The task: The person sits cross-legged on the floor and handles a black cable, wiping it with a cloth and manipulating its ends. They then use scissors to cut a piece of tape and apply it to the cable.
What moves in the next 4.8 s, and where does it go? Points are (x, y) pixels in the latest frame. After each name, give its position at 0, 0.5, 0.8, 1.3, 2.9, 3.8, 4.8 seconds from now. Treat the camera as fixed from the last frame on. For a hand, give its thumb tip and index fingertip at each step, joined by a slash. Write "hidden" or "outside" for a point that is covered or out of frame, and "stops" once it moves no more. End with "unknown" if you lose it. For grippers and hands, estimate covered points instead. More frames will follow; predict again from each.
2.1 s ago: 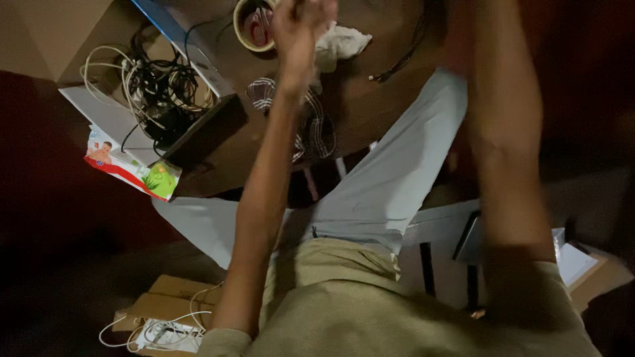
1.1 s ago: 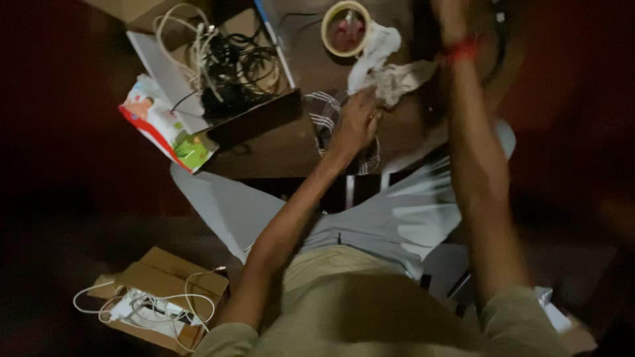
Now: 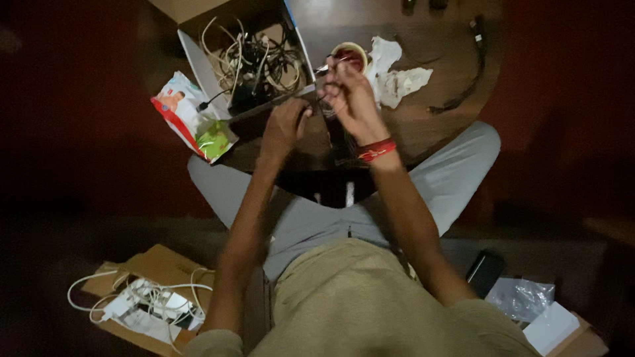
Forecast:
thin black cable: (319, 81) (308, 97) (317, 75) (359, 107) (311, 72) (319, 88) (334, 111)
white wet wipe: (382, 61) (382, 61) (382, 61) (382, 61) (382, 61) (375, 54) (366, 122)
left hand: (309, 110)/(305, 103) (229, 84)/(228, 82) (256, 77)/(262, 81) (274, 116)/(278, 111) (297, 126)/(305, 130) (327, 139)/(334, 137) (354, 151)/(355, 161)
right hand: (341, 65)/(327, 62) (371, 73)/(357, 76) (342, 89)/(335, 88) (444, 96)/(440, 88) (373, 35)/(374, 28) (370, 56)/(379, 53) (358, 143)/(364, 138)

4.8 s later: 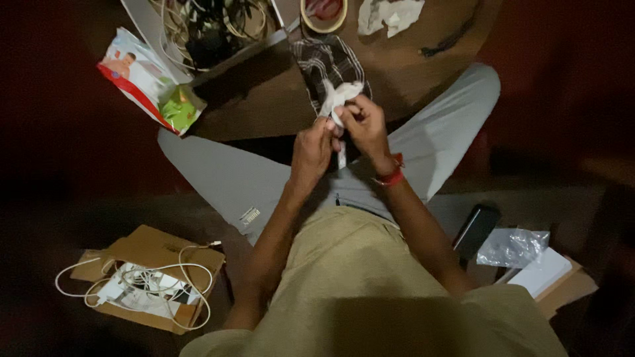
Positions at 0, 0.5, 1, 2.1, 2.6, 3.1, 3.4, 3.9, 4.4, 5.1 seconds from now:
thin black cable: (306, 74) (309, 77) (307, 79) (313, 78) (315, 79) (314, 81) (340, 117) (337, 128) (353, 95) (334, 98)
white wet wipe: (339, 99) (350, 108) (350, 109) (337, 112) (341, 110) (333, 115) (340, 102) (328, 111) (360, 79) (341, 82)
left hand: (333, 121)/(336, 132) (323, 137)/(323, 131) (331, 130)/(331, 133) (328, 143)/(316, 149) (323, 131)/(333, 139) (329, 131)/(337, 146) (332, 132)/(339, 151) (329, 127)/(335, 146) (336, 134)/(338, 130) (339, 125)/(336, 119)
right hand: (338, 109)/(344, 102) (333, 126)/(330, 117) (335, 125)/(332, 115) (335, 132)/(336, 128) (332, 123)/(335, 116) (335, 115)/(326, 115) (347, 95)/(338, 95) (334, 105)/(325, 107) (357, 79)/(356, 65) (342, 74)/(334, 73)

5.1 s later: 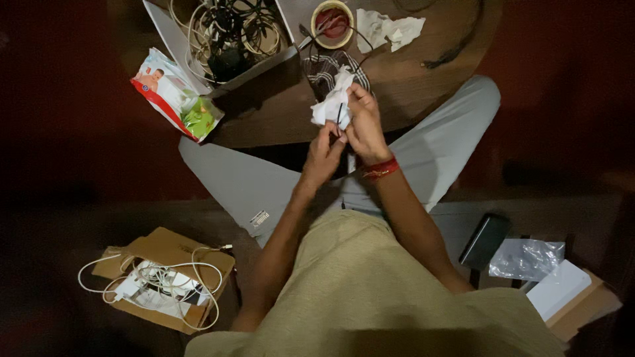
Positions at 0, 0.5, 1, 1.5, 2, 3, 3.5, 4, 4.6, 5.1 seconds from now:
thin black cable: (339, 114) (314, 65) (327, 121) (326, 124) (316, 75) (330, 121) (311, 79) (331, 126) (342, 105) (325, 111)
white wet wipe: (334, 101) (312, 120) (315, 110) (319, 108) (307, 118) (322, 104) (314, 103) (322, 105) (335, 94) (317, 102)
left hand: (344, 139)/(341, 134) (330, 135)/(335, 138) (327, 138)/(331, 153) (325, 139)/(332, 143) (319, 131)/(325, 146) (319, 167)/(321, 184) (331, 129)/(332, 130) (323, 151)/(317, 170) (335, 124)/(336, 122) (318, 119)/(317, 137)
right hand: (346, 92)/(339, 91) (331, 119)/(321, 118) (335, 110)/(322, 103) (332, 94)/(324, 93) (323, 108)/(318, 112) (335, 95)/(327, 88) (329, 106)/(319, 103) (345, 98)/(339, 92) (351, 83)/(342, 74) (331, 95)/(325, 96)

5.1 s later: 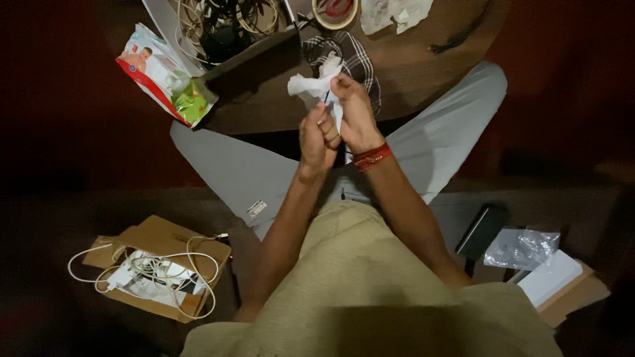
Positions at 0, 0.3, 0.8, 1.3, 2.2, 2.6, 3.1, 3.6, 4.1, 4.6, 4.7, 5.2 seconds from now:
thin black cable: (326, 97) (336, 90) (373, 79) (329, 101) (327, 124) (335, 114) (345, 86) (302, 69) (295, 88) (239, 98) (233, 105) (291, 74)
white wet wipe: (317, 87) (336, 68) (364, 66) (330, 108) (311, 115) (349, 66) (348, 70) (314, 71) (338, 84) (371, 66) (379, 56) outside
red-handled scissors: (333, 7) (333, 7) (333, 7) (333, 7) (333, 7) (333, 7) (333, 7) (333, 7) (333, 63) (363, 63) (362, 57) (356, 31)
left hand: (318, 105)/(317, 124) (311, 142)/(308, 163) (343, 137)/(342, 129) (314, 118)/(320, 140) (321, 128)/(325, 146) (312, 148)/(304, 170) (333, 110)/(329, 100) (288, 107)/(287, 113) (276, 106)/(278, 115) (219, 107)/(226, 117) (214, 108)/(221, 118) (264, 98)/(270, 106)
right hand: (332, 80)/(326, 80) (351, 59)/(347, 53) (387, 46)/(375, 35) (353, 102)/(331, 98) (329, 109)/(319, 106) (366, 58)/(359, 39) (366, 59)/(357, 52) (323, 62)/(318, 58) (338, 75)/(344, 54) (367, 55)/(376, 43) (375, 43)/(384, 36) outside

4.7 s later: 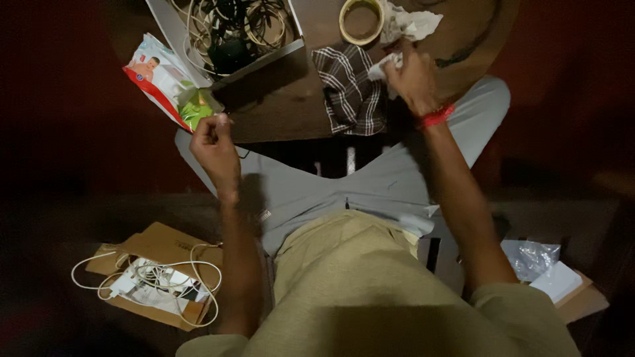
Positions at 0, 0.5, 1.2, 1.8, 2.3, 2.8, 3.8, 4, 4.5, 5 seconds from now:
thin black cable: (243, 111) (301, 83) (335, 103) (358, 104) (375, 90) (350, 132) (363, 135) (370, 125) (357, 110) (372, 128)
white wet wipe: (385, 68) (350, 5) (380, 83) (341, 109) (337, 111) (375, 83) (376, 89) (375, 94) (366, 109) (380, 113)
red-handled scissors: (374, 71) (370, 47) (364, 18) stops
left hand: (224, 114)/(231, 124) (274, 106)/(279, 114) (324, 102)/(327, 106) (337, 117)/(336, 127) (338, 125)/(339, 138) (328, 157)/(325, 178) (338, 166)/(330, 182) (335, 147)/(330, 136) (357, 117)/(357, 111) (371, 129)/(370, 120)
right hand: (382, 56)/(391, 49) (350, 1)/outside (397, 78)/(384, 63) (350, 113)/(342, 111) (352, 109)/(346, 109) (386, 75)/(382, 68) (391, 79)/(383, 74) (386, 91)/(382, 82) (373, 121)/(372, 113) (378, 124)/(379, 118)

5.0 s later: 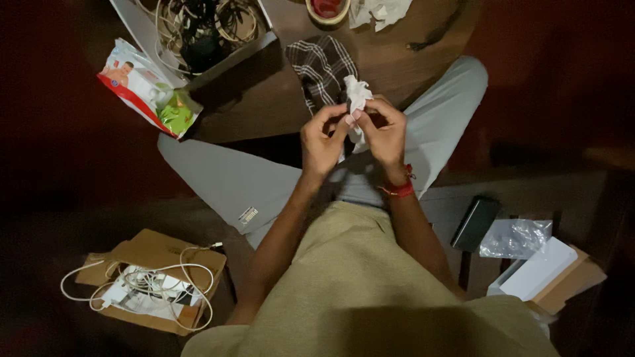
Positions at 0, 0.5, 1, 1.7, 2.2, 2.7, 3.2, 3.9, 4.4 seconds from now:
thin black cable: (349, 115) (348, 119) (351, 116) (341, 124) (347, 135) (336, 116) (333, 115) (320, 123) (323, 127)
white wet wipe: (356, 99) (352, 103) (352, 108) (340, 113) (346, 124) (344, 118) (341, 118) (327, 127) (345, 132)
left hand: (349, 117)/(348, 107) (348, 122)/(345, 113) (349, 128)/(346, 117) (345, 133)/(331, 123) (345, 132)/(336, 118) (332, 116)/(334, 104) (331, 114)/(334, 105) (323, 120)/(316, 122) (304, 112)/(299, 131)
right hand: (355, 111)/(356, 104) (352, 115)/(352, 112) (361, 108)/(352, 113) (349, 118)/(341, 119) (355, 122)/(346, 128) (348, 116)/(340, 117) (336, 120)/(337, 117) (324, 124)/(329, 127) (345, 128)/(344, 125)

